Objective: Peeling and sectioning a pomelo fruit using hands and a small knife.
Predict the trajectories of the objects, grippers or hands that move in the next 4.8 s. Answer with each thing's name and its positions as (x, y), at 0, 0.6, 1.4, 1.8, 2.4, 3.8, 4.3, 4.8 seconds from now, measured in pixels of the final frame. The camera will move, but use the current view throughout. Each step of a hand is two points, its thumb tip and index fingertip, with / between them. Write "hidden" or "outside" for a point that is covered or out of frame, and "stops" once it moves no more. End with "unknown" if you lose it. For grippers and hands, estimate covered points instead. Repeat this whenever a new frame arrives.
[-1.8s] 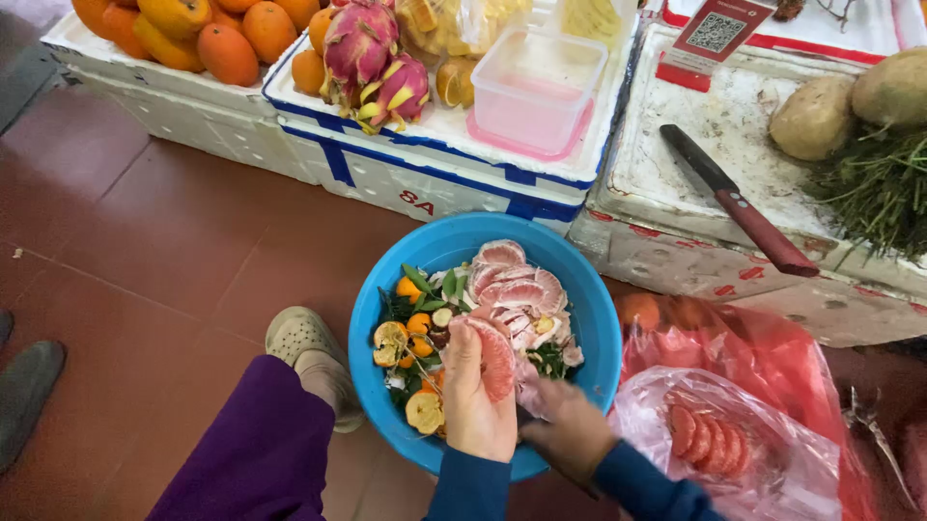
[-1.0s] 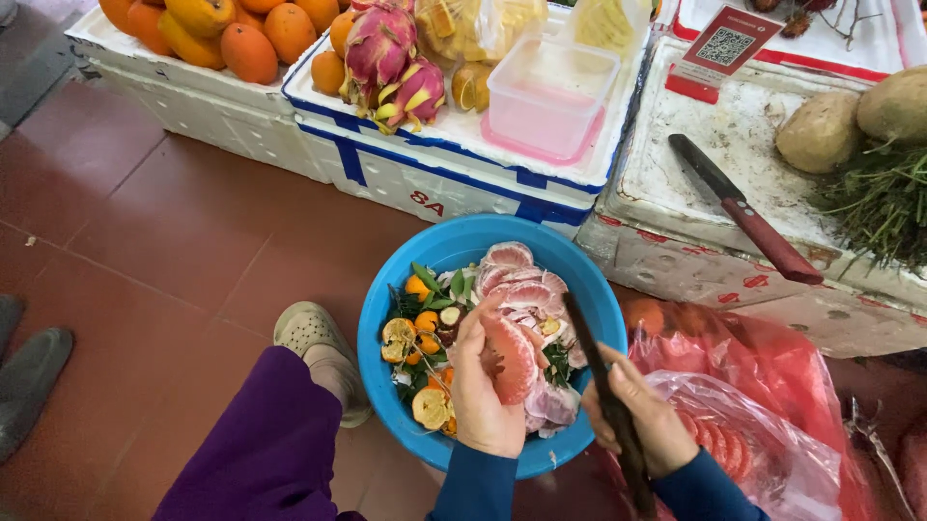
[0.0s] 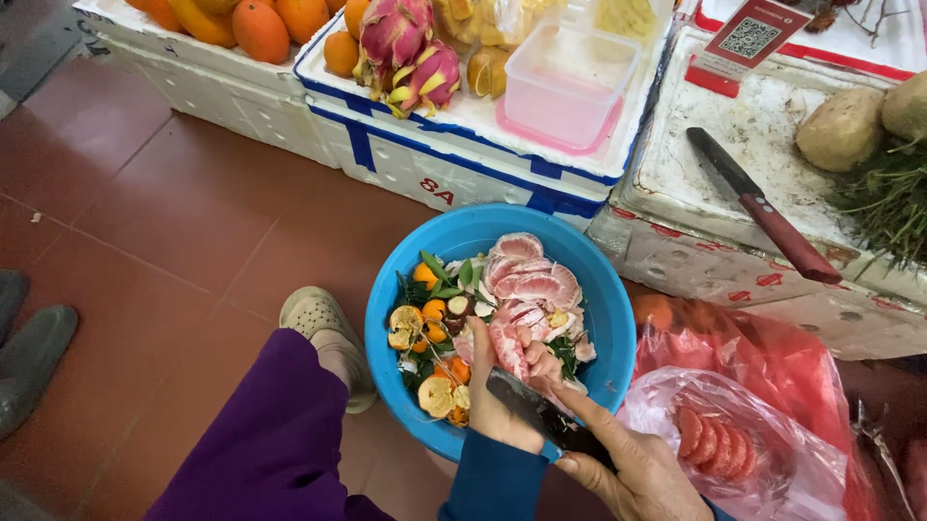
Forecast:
peeled pink pomelo segment: (508, 350) (506, 347) (516, 346) (513, 346) (524, 342) (541, 365) (554, 370) (567, 400)
dark knife with brown wooden handle: (553, 423) (532, 409) (573, 418) (558, 418) (541, 391) (580, 410) (576, 406) (753, 457)
left hand: (469, 323)/(518, 344) (462, 327)/(501, 326) (472, 318)/(500, 313) (468, 318)/(495, 313) (480, 319)/(510, 316) (500, 330)/(532, 322) (524, 355)/(552, 339) (545, 354)/(570, 347)
right hand: (563, 469)/(568, 390) (548, 455)/(545, 383) (587, 473)/(588, 378) (569, 469)/(577, 373) (560, 440)/(554, 370) (608, 464)/(596, 379) (588, 463)/(575, 375) (709, 389)/(677, 329)

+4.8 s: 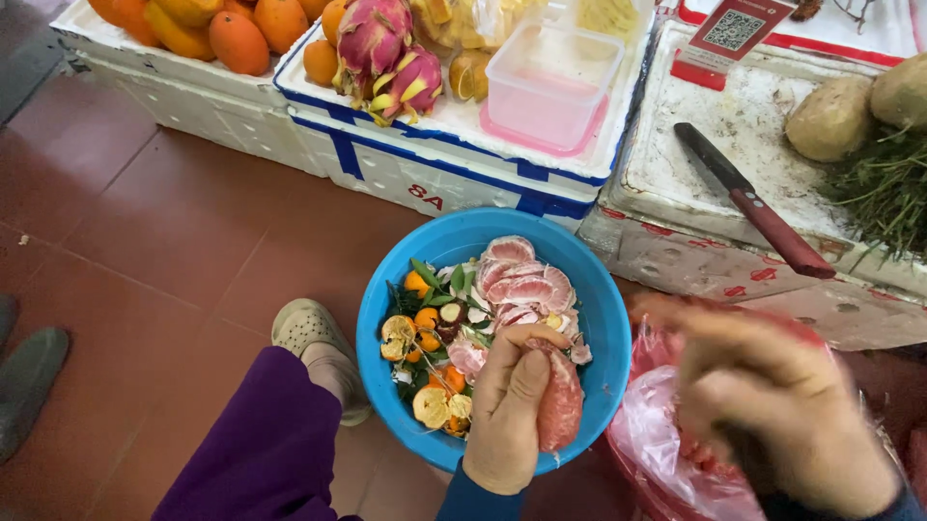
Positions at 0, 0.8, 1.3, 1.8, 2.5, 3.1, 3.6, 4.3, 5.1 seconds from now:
peeled pink pomelo segment: (559, 399) (559, 385) (570, 392) (568, 416) (581, 444) (534, 390) (516, 359) (518, 367) (718, 418)
dark knife with brown wooden handle: (750, 452) (607, 435) (598, 427) (584, 423) (597, 399) (550, 450) (574, 412) stops
left hand: (535, 353)/(561, 344) (538, 378)/(554, 336) (544, 386)/(565, 355) (547, 380)/(572, 362) (567, 397)/(592, 364) (498, 356)/(521, 336) (475, 327)/(506, 319) (482, 337)/(509, 316) (644, 373)/(608, 318)
right hand: (704, 383)/(670, 322) (632, 492)/(613, 389) (620, 481)/(595, 385) (613, 487)/(592, 388) (618, 468)/(613, 393) (542, 383)/(545, 369) (593, 332)/(600, 302) (605, 341)/(598, 345) (735, 414)/(723, 401)

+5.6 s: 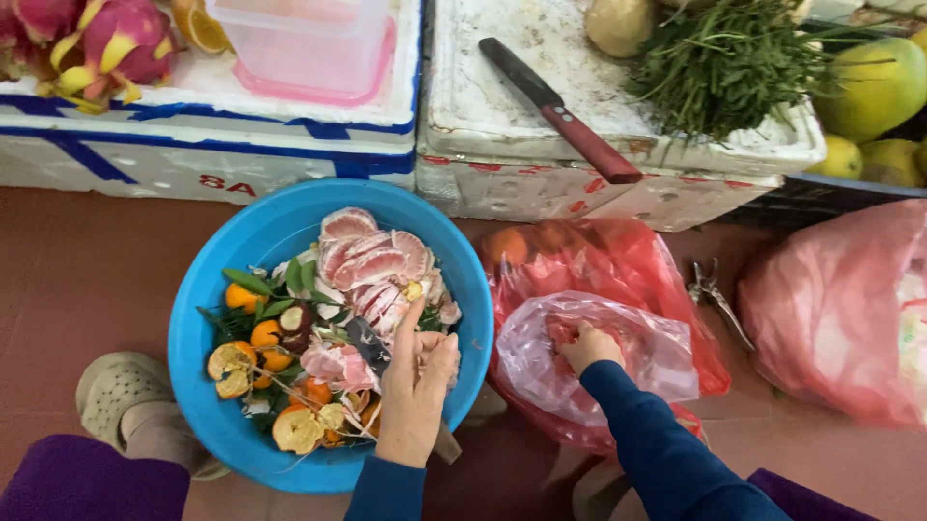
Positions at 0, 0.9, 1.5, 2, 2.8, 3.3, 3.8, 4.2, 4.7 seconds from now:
dark knife with brown wooden handle: (380, 359) (393, 359) (408, 376) (382, 427) outside outside outside (312, 515) (315, 454)
pomelo segment with pale membrane: hidden (364, 235) (234, 305) (259, 441) (262, 430) (269, 437) (302, 432) (285, 452) (328, 494)
left hand: (451, 345)/(421, 302) (387, 246)/(387, 240) (205, 300)/(208, 285) (192, 429)/(227, 391) (194, 421)/(235, 395) (205, 419)/(252, 413) (259, 404)/(283, 400) (242, 422)/(267, 414) (273, 419)/(299, 450)
right hand: (559, 341)/(577, 331) (401, 393)/(396, 333) (428, 387)/(389, 330) (382, 490)/(354, 419) outside/(366, 443) outside/(368, 448) outside/(330, 418) outside/(346, 404) (370, 492)/(356, 370)

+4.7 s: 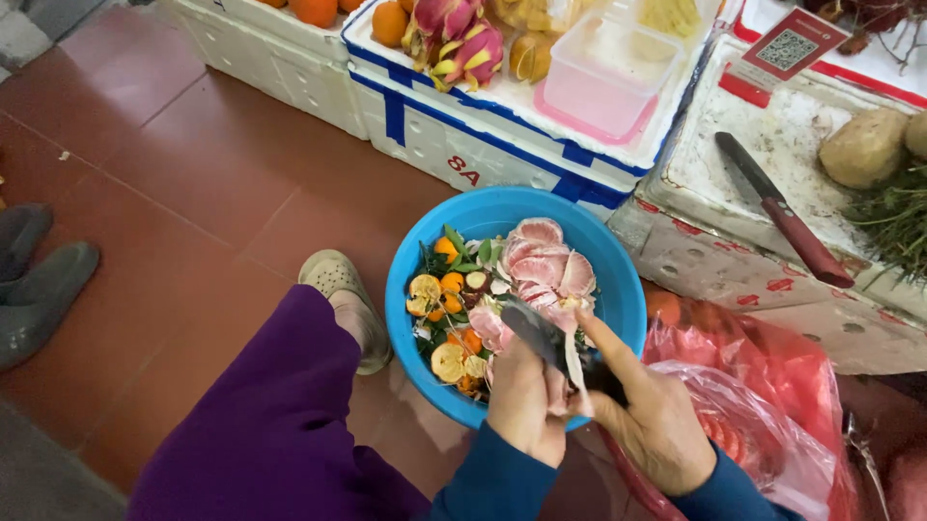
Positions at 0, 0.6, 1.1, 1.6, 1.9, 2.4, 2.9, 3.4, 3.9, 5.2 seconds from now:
dark knife with brown wooden handle: (562, 352) (632, 365) (613, 332) (572, 419) stops
pomelo segment with pale membrane: (558, 384) (555, 371) (557, 356) (514, 326) (521, 324) (543, 332) (561, 323) (526, 307) (558, 319) (544, 321)
left hand: (539, 318)/(550, 345) (551, 329)/(568, 321) (535, 318)/(564, 352) (480, 294)/(512, 300) (490, 299)/(514, 297) (513, 300)/(536, 321) (559, 326)/(554, 299) (509, 310)/(504, 274) (574, 340)/(539, 294) (510, 300)/(515, 291)
right hand: (576, 403)/(593, 317) (660, 334)/(593, 339) (612, 304)/(589, 307) (566, 352)/(561, 350) (547, 356)/(537, 350) (565, 330)/(561, 322) (585, 317)/(571, 319) (594, 340)/(576, 361) (573, 353)/(570, 355) (561, 341)/(568, 322)

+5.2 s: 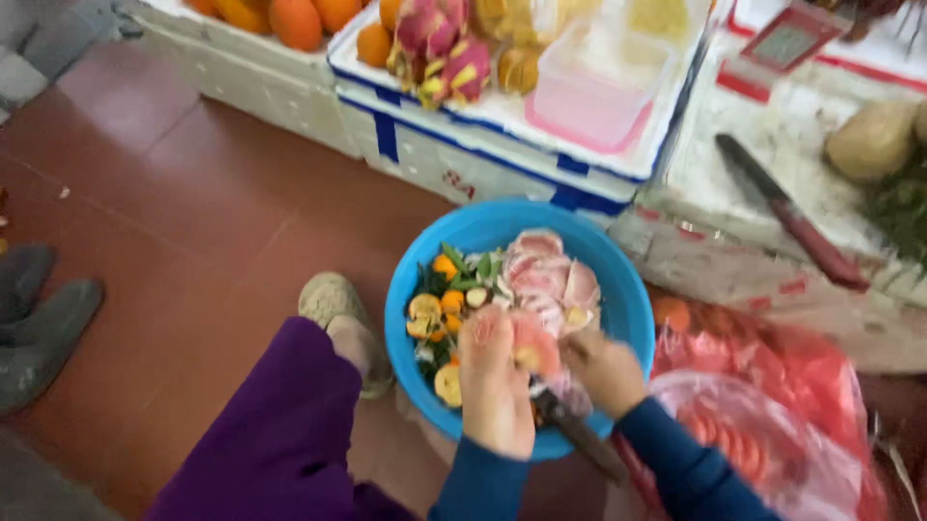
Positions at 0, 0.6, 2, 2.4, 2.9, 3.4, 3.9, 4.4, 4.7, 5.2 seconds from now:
pomelo segment with pale membrane: (532, 347) (546, 349) (585, 345) (570, 350) (556, 354) (544, 359) (532, 338) (525, 333) (539, 345) (544, 353)
left hand: (496, 328)/(501, 317) (531, 346)/(525, 317) (587, 370)/(588, 342) unknown
right hand: (558, 357)/(564, 336) (587, 338)/(576, 329) (612, 362)/(603, 356) unknown

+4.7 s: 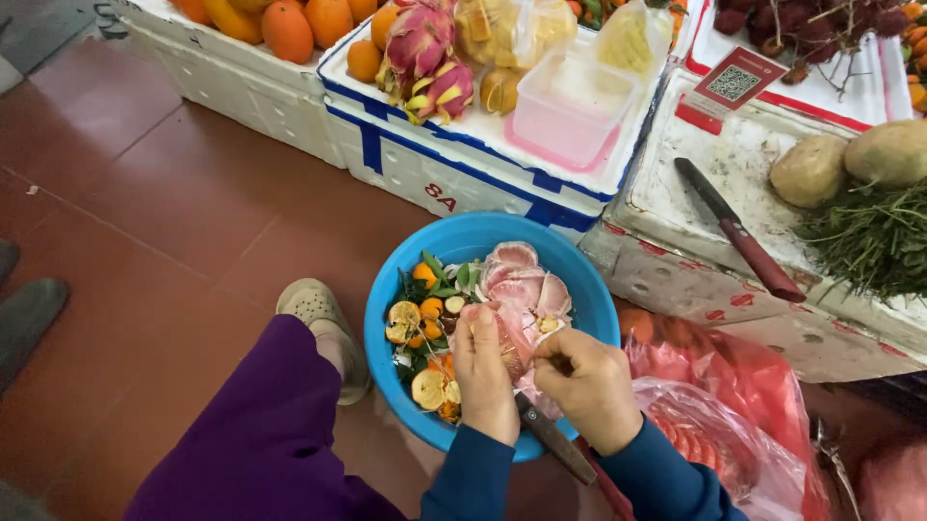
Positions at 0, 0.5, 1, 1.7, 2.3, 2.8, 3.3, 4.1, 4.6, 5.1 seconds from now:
pomelo segment with pale membrane: (511, 342) (516, 349) (527, 362) (517, 352) (524, 353) (527, 353) (519, 350) (517, 338) (522, 348) (518, 347)
left hand: (480, 314)/(498, 303) (490, 311)/(507, 303) (511, 325)/(527, 313) (464, 320)/(496, 299) (510, 326)/(524, 322) (508, 324)/(522, 318) (499, 325)/(517, 316) (511, 328)/(507, 315) (505, 326)/(513, 313) (499, 324)/(505, 312)
right hand: (542, 366)/(542, 357) (551, 340)/(553, 335) (568, 333)/(556, 301) (562, 336)/(559, 335) (550, 343)/(544, 338) (541, 345)/(538, 341) (543, 349)/(541, 341) (539, 351)/(542, 347) (550, 337)/(541, 341) (540, 360)/(533, 352)

